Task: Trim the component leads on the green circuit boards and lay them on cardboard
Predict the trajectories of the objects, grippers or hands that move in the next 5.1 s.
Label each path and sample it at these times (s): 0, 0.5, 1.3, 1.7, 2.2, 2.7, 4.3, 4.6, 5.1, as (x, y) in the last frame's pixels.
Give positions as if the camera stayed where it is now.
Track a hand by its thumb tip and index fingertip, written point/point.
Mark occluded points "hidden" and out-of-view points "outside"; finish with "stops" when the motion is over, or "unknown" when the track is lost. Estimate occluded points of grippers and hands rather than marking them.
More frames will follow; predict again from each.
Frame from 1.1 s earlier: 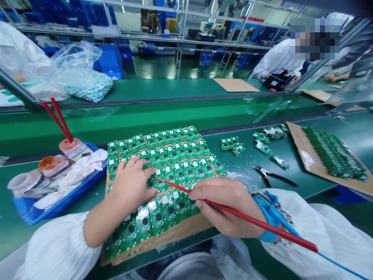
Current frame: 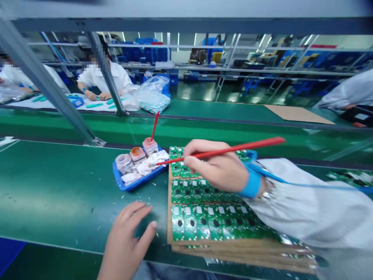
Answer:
red-handled paintbrush: (219, 152) (130, 136) (117, 119) (115, 117) (120, 129) (116, 123) outside outside (355, 228)
left hand: (150, 221)/(150, 211) (117, 224)/(122, 225) (116, 225)/(122, 225) (116, 225)/(121, 224) (117, 227)/(121, 227) (117, 226)/(121, 225) (161, 206)/(158, 204) (212, 194)/(212, 186) (218, 197)/(217, 183)
right hand: (186, 158)/(187, 165) (120, 145)/(122, 150) (114, 135)/(118, 139) (112, 129)/(115, 135) (117, 141)/(119, 144) (113, 134)/(114, 137) (360, 190)/(358, 199) (361, 216)/(363, 222) (307, 214)/(311, 219)

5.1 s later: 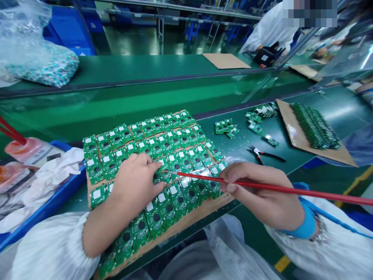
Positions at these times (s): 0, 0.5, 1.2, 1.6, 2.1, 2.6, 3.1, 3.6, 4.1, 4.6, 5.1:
red-handled paintbrush: (262, 187) (253, 203) (239, 208) (241, 219) (225, 227) (228, 239) (202, 254) (209, 263) (181, 270) (190, 279) outside
left hand: (161, 182)/(158, 166) (161, 183)/(158, 166) (150, 185)/(149, 168) (151, 186)/(149, 170) (139, 192)/(138, 174) (139, 191)/(138, 174) (126, 198)/(127, 181) (125, 196)/(127, 181) (110, 206)/(115, 188) (110, 205)/(115, 188) (99, 215)/(102, 196)
right hand: (228, 182)/(231, 190) (224, 194)/(219, 202) (207, 195)/(205, 205) (219, 205)/(213, 219) (194, 206)/(187, 219) (209, 221)/(201, 238) (171, 228)/(163, 243) (188, 239)/(177, 257) (152, 240)/(141, 255) (170, 255)/(161, 276) (125, 256)/(114, 273)

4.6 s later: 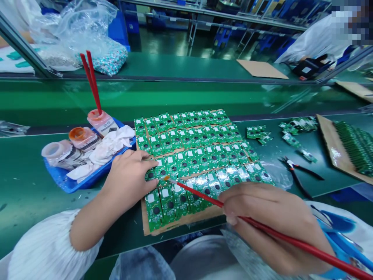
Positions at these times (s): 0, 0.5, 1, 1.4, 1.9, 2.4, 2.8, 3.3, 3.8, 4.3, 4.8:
red-handled paintbrush: (265, 229) (237, 228) (245, 238) (243, 247) (231, 276) (269, 270) outside (293, 274) outside (311, 274) (338, 272)
left hand: (152, 176)/(156, 164) (142, 183)/(145, 168) (143, 183)/(144, 167) (144, 218)/(148, 195) (150, 220)/(152, 198) (158, 220)/(158, 195) (166, 216)/(166, 194) (174, 214)/(174, 191) (176, 210)/(176, 190) (188, 206)/(187, 187) (189, 205)/(189, 185)
right hand: (237, 212)/(231, 224) (196, 205)/(187, 215) (215, 219)/(210, 230) (231, 242)/(229, 256) (225, 275)/outside (266, 262)/outside (250, 273)/outside (273, 255)/(276, 274) (284, 269)/outside (277, 253)/(280, 269) (315, 262)/outside

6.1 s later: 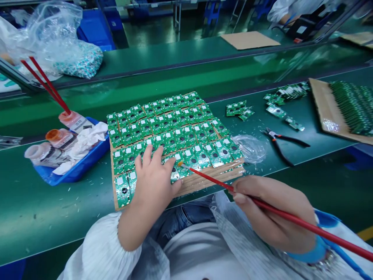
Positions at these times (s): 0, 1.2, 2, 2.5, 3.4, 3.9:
red-handled paintbrush: (268, 208) (288, 208) (310, 201) (325, 190) (358, 193) (369, 200)
left hand: (175, 177)/(173, 160) (188, 170)/(187, 155) (200, 164)/(196, 150) (203, 164)/(199, 148) (214, 164)/(208, 148) (220, 160)/(214, 147)
right hand: (237, 192)/(241, 203) (257, 191)/(261, 204) (269, 183)/(272, 194) (289, 175)/(292, 184) (310, 176)/(310, 184) (309, 178)/(313, 190)

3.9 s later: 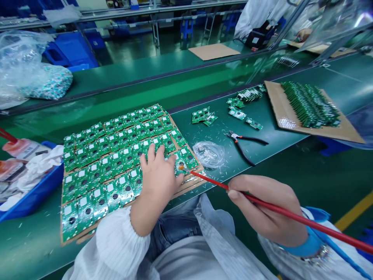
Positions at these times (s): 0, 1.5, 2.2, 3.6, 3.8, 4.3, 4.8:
red-handled paintbrush: (271, 207) (282, 193) (290, 174) (30, 162) outside outside outside
left hand: (180, 172)/(175, 159) (190, 168)/(183, 154) (189, 167)/(183, 153) unknown
right hand: (232, 188)/(235, 200) (238, 176)/(239, 187) (260, 158)/(255, 177) outside/(37, 165) outside outside outside

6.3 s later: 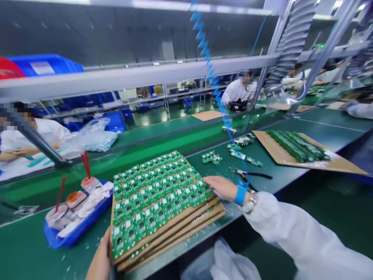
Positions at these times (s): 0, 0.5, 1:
right hand: (205, 180)/(200, 184) (208, 180)/(203, 178) (210, 180)/(205, 177)

